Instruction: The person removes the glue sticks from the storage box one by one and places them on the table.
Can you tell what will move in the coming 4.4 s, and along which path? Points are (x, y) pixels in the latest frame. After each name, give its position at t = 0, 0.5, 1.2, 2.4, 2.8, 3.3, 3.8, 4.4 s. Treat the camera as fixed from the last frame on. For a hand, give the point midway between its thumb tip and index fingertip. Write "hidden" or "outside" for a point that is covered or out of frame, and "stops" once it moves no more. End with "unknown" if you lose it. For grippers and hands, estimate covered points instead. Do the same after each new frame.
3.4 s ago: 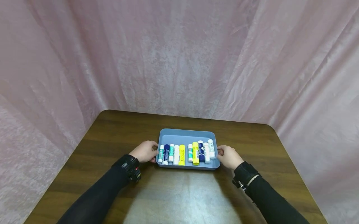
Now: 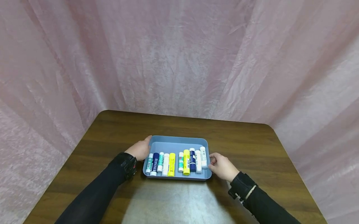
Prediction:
white glue stick: (204, 157) (204, 157) (204, 157) (203, 160) (203, 160) (203, 160) (203, 158) (207, 150)
right hand: (207, 161) (203, 153) (200, 149) (198, 154) (197, 154) (198, 152) (199, 149) (203, 141)

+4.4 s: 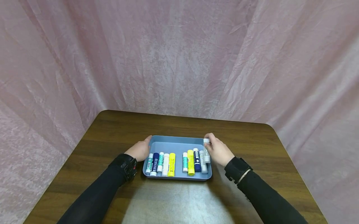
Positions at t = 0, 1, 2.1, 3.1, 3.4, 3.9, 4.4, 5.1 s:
white glue stick: (207, 151) (217, 147) (216, 156) (215, 159) stops
right hand: (203, 141) (214, 137) (211, 147) (209, 150) stops

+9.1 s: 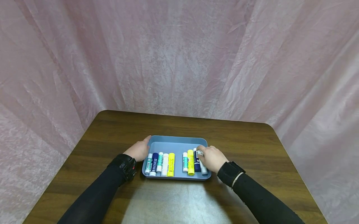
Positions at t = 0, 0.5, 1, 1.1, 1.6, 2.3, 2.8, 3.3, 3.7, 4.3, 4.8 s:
white glue stick: (202, 162) (203, 161) (204, 159) (204, 157) (207, 153) (211, 149) (217, 150) (222, 151) (223, 154) (223, 156) (221, 157)
right hand: (195, 153) (195, 151) (197, 148) (198, 148) (201, 143) (207, 140) (212, 139) (217, 141) (219, 143) (217, 146) (216, 148)

